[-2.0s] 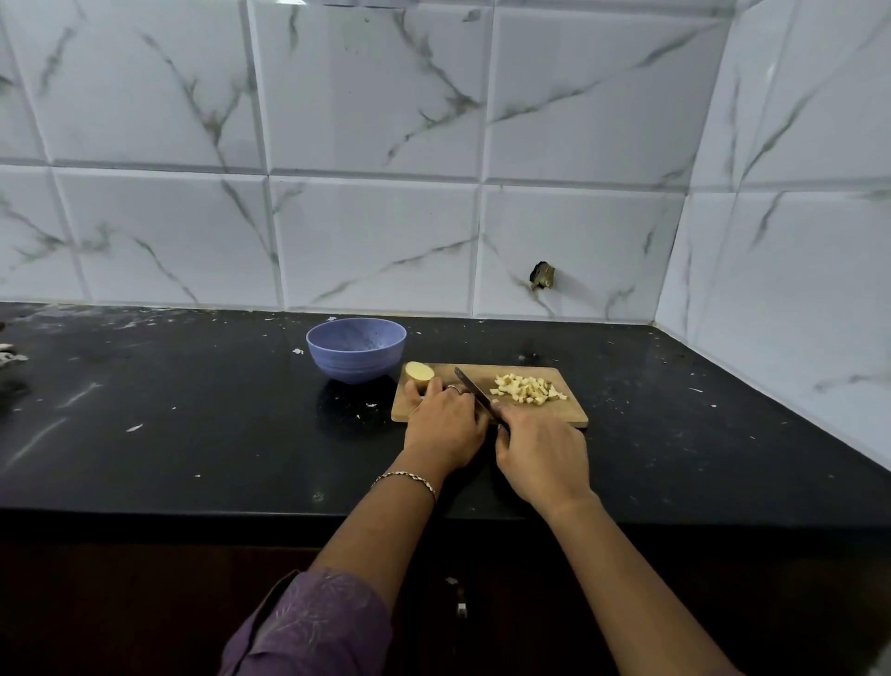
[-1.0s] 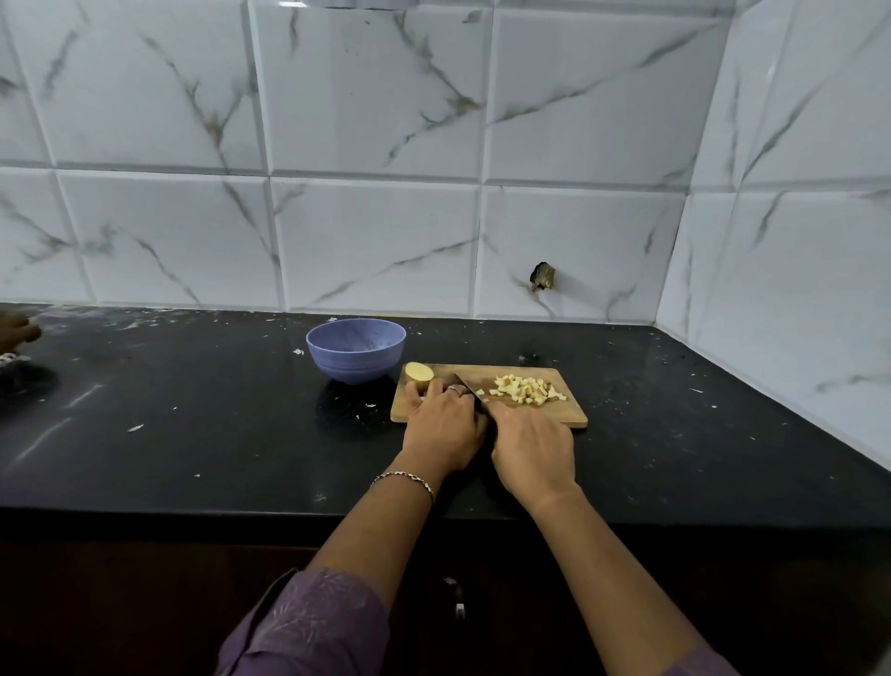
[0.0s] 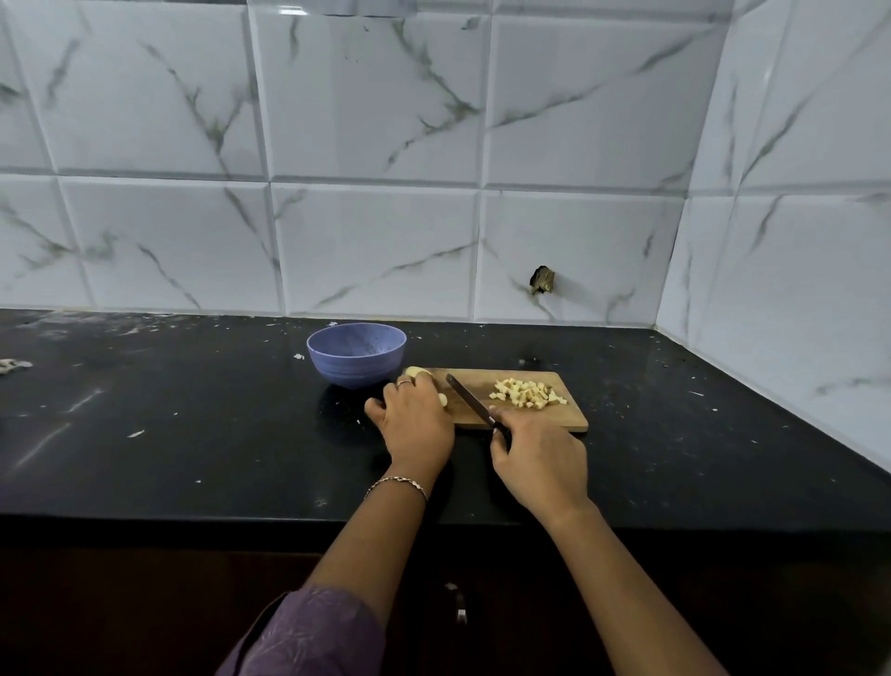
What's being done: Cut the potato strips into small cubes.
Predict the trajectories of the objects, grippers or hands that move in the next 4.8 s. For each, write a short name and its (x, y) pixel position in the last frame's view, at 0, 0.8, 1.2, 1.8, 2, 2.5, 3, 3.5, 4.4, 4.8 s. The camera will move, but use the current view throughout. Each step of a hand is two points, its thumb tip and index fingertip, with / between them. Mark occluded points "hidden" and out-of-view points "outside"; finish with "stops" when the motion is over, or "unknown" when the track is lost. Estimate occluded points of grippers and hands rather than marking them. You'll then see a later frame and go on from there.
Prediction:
kitchen knife with black handle: (476, 406) (497, 396) (491, 392) (492, 390) (493, 388) (491, 394) (491, 402) (483, 399) (482, 408) (474, 402)
bunch of potato strips: (443, 400) (441, 402) (444, 400) (480, 397) (478, 399) stops
left hand: (425, 402)/(427, 384) (438, 401)/(428, 403) (439, 396)/(432, 403) (464, 393)/(471, 398) (464, 393)/(470, 393) (469, 411)/(470, 407) (472, 413)/(470, 413) (476, 418)/(468, 416) (474, 420)/(461, 418) (473, 416)/(461, 419)
right hand: (496, 420)/(491, 398) (513, 411)/(507, 398) (509, 409)/(509, 404) (510, 406)/(510, 398) (509, 404)/(505, 378) (511, 413)/(506, 406) (505, 422)/(502, 417) (502, 426)/(491, 415) (498, 432)/(492, 428) (495, 427)/(485, 424)

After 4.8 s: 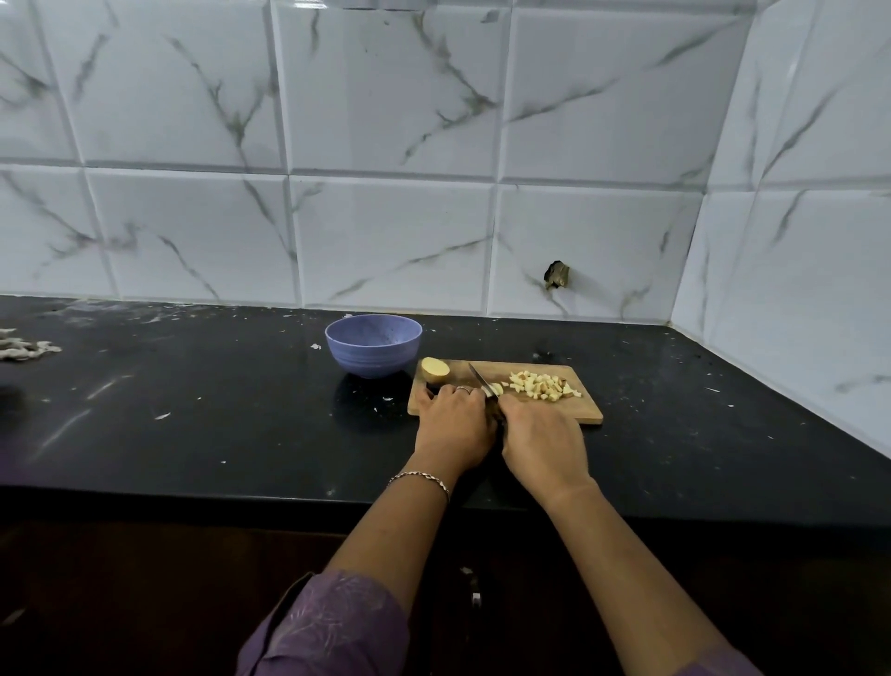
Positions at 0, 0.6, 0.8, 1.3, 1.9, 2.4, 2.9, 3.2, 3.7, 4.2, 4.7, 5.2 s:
kitchen knife with black handle: (490, 392) (500, 381) (502, 388) (491, 401) (483, 394) (506, 380) (521, 365) stops
bunch of potato strips: (489, 390) (487, 392) (486, 392) (492, 390) (491, 390) (492, 391) (497, 386) (499, 389) (502, 389) stops
left hand: (489, 406)/(476, 410) (486, 409)/(471, 409) (486, 409)/(472, 410) (490, 406)/(474, 408) (485, 405)/(474, 410) (485, 409)/(472, 406) (497, 386)/(485, 371) (488, 383)/(481, 377) (500, 388)/(494, 385) (503, 378)/(491, 371) (503, 384)/(492, 369) (501, 384)/(492, 387)
right hand: (511, 416)/(501, 414) (519, 413)/(512, 393) (517, 418)/(514, 401) (508, 424)/(499, 421) (503, 414)/(490, 405) (522, 409)/(519, 392) (532, 390)/(533, 377) (532, 388)/(535, 373) (537, 387)/(540, 372) stops

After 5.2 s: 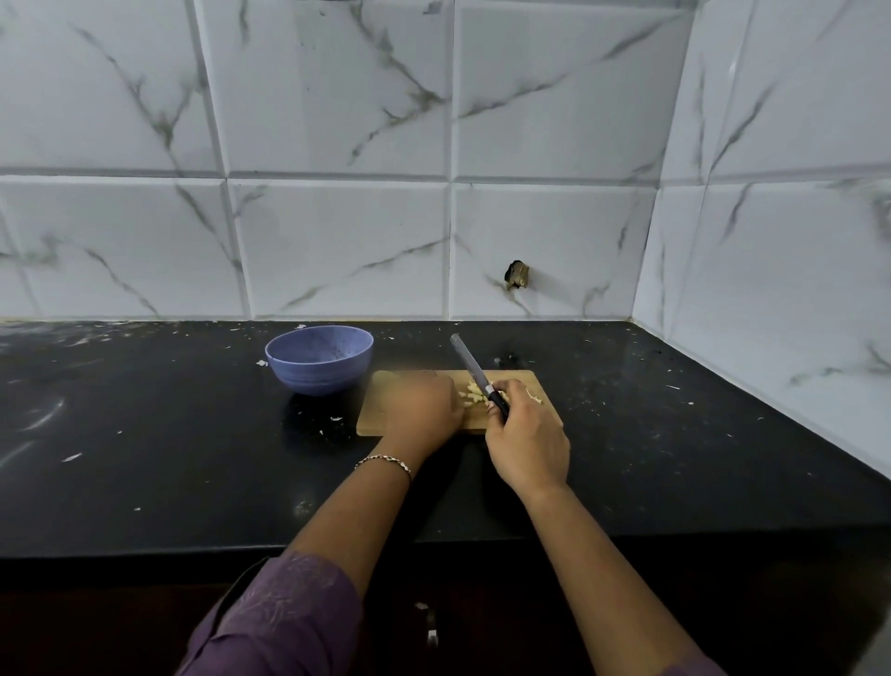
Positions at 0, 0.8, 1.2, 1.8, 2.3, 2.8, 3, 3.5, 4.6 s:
kitchen knife with black handle: (480, 378) (477, 403) (470, 407) (469, 403) (472, 396) (467, 404) (465, 405) (472, 401) (473, 397)
bunch of potato strips: (464, 397) (465, 402) (462, 405) (461, 404) (464, 402) (459, 405) (460, 404) (463, 400) (436, 409)
left hand: (458, 395)/(449, 399) (458, 406)/(455, 402) (458, 407)/(454, 406) (459, 407)/(457, 415) (459, 407)/(459, 406) (454, 403)/(457, 404) (457, 406)/(454, 404) (463, 405)/(458, 406) (433, 403)/(419, 397)
right hand: (495, 401)/(496, 380) (495, 424)/(489, 396) (492, 431)/(479, 415) (489, 427)/(477, 410) (493, 423)/(482, 395) (486, 426)/(477, 402) (485, 426)/(476, 401) (499, 419)/(485, 400) (492, 417)/(484, 389)

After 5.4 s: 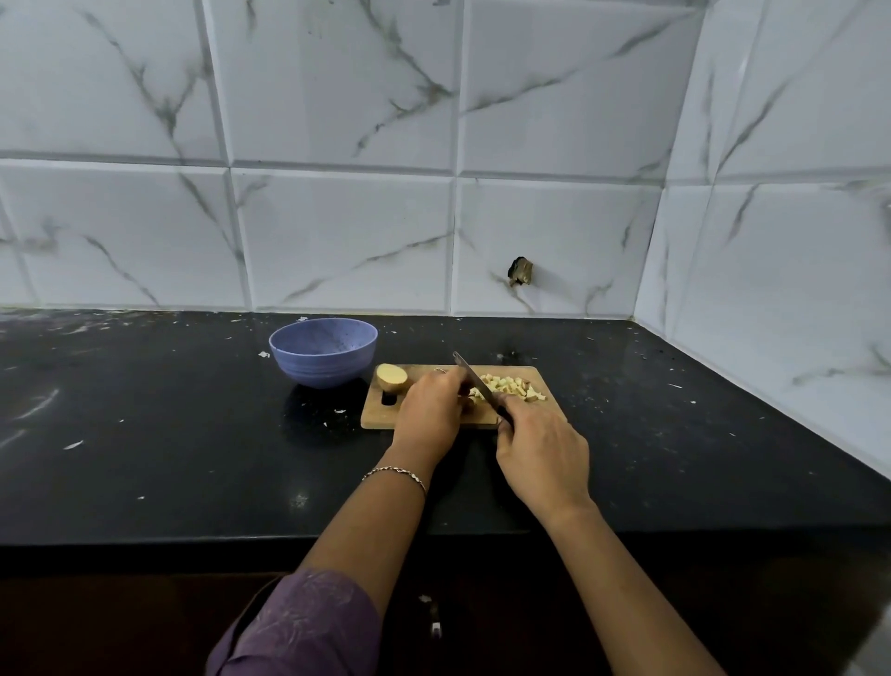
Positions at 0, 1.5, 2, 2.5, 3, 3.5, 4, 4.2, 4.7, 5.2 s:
kitchen knife with black handle: (483, 390) (479, 392) (471, 402) (472, 392) (467, 403) (465, 397) (476, 402) (478, 397) (470, 394) (466, 402)
bunch of potato strips: (472, 396) (464, 399) (461, 399) (460, 401) (458, 403) (440, 402) (439, 402) (443, 401) (453, 402) (455, 401)
left hand: (459, 398)/(469, 385) (455, 391)/(459, 386) (452, 392)/(446, 393) (452, 392)/(445, 395) (451, 393)/(445, 393) (426, 390)/(428, 378) (438, 397)/(423, 402) (442, 395)/(433, 393) (442, 391)/(442, 384) (446, 390)/(444, 387)
right hand: (500, 409)/(496, 378) (498, 413)/(490, 385) (489, 421)/(480, 402) (492, 414)/(486, 385) (487, 421)/(476, 398) (491, 418)/(482, 392) (499, 420)/(492, 410) (498, 417)/(488, 399) (489, 416)/(484, 387) (492, 428)/(477, 404)

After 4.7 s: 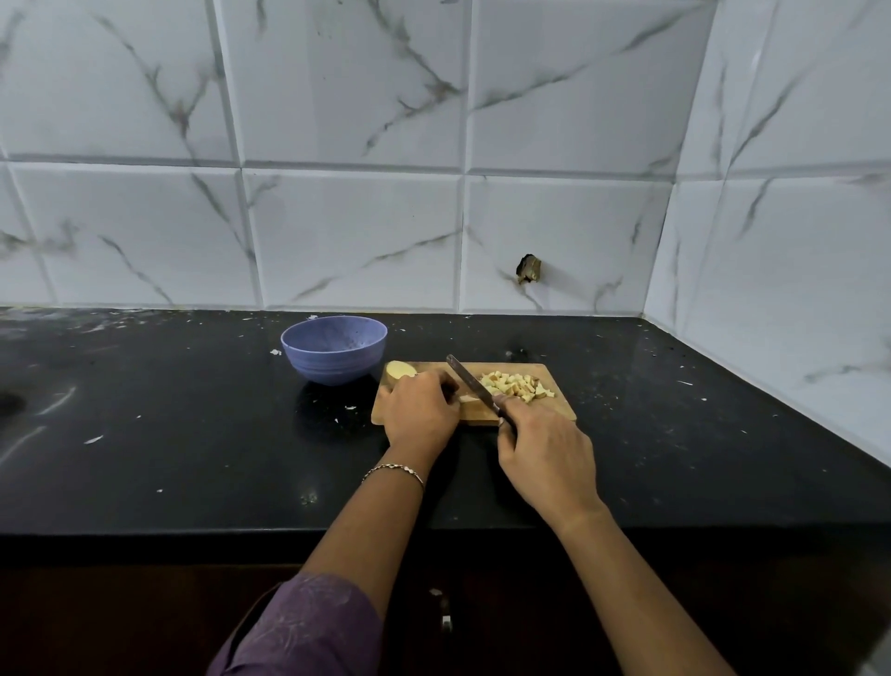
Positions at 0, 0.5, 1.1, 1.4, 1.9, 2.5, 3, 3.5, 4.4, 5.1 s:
kitchen knife with black handle: (479, 390) (475, 399) (473, 400) (472, 403) (473, 394) (471, 402) (462, 397) (468, 395) (474, 394) (477, 395)
bunch of potato strips: (462, 399) (464, 398) (466, 398) (468, 398) (460, 399) (468, 398) (434, 397) (438, 396) (445, 393) (458, 396)
left hand: (451, 388)/(451, 381) (455, 387)/(453, 384) (454, 390)/(451, 382) (452, 390)/(452, 384) (442, 388)/(445, 379) (451, 390)/(450, 389) (417, 383)/(413, 370) (437, 393)/(431, 392) (436, 385)/(433, 375) (451, 385)/(447, 370)
right hand: (498, 413)/(493, 384) (501, 424)/(486, 400) (492, 419)/(482, 398) (496, 423)/(478, 406) (493, 416)/(485, 394) (495, 424)/(479, 406) (485, 416)/(477, 390) (490, 416)/(483, 392) (497, 412)/(493, 386) (499, 411)/(494, 386)

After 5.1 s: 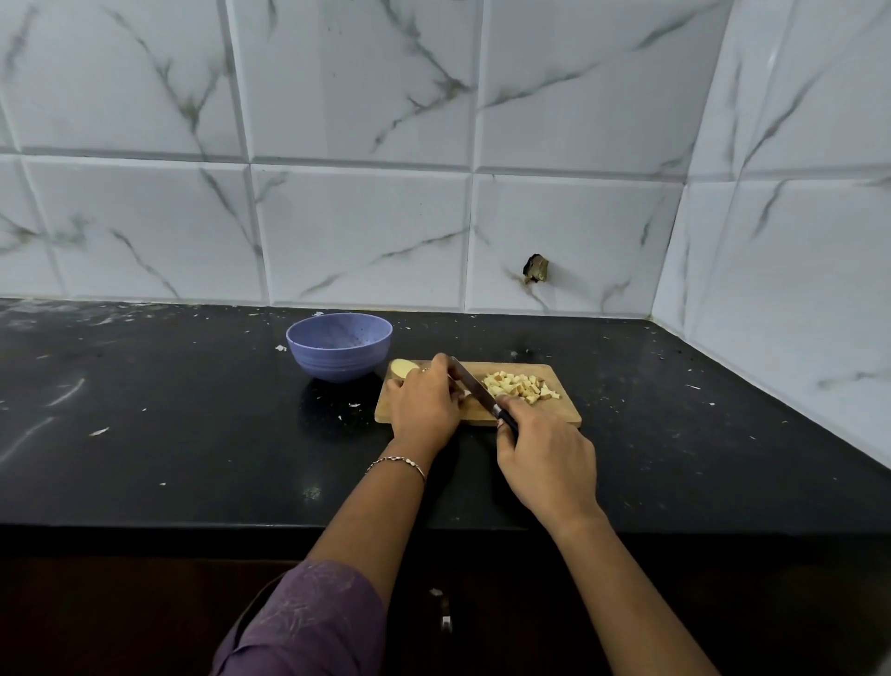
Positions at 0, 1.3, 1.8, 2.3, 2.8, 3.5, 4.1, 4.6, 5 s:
kitchen knife with black handle: (482, 394) (479, 396) (462, 399) (490, 393) (498, 396) (448, 346) (466, 337) (461, 342) (460, 350)
potato half: (404, 371) (404, 371) (404, 371) (404, 371) (404, 371) (409, 370) (432, 358) (447, 363) (445, 364)
left hand: (455, 384)/(452, 369) (457, 385)/(453, 384) (429, 375)/(426, 365) (475, 393)/(479, 366) (476, 388)/(485, 353) (418, 377)/(399, 345) (420, 355)/(441, 358) (444, 356)/(461, 358) (437, 354)/(450, 358)
right hand: (503, 411)/(499, 386) (506, 418)/(490, 391) (491, 425)/(482, 399) (510, 415)/(501, 389) (514, 418)/(509, 394) (463, 377)/(469, 348) (476, 370)/(480, 342) (473, 378)/(475, 340) (474, 381)/(474, 347)

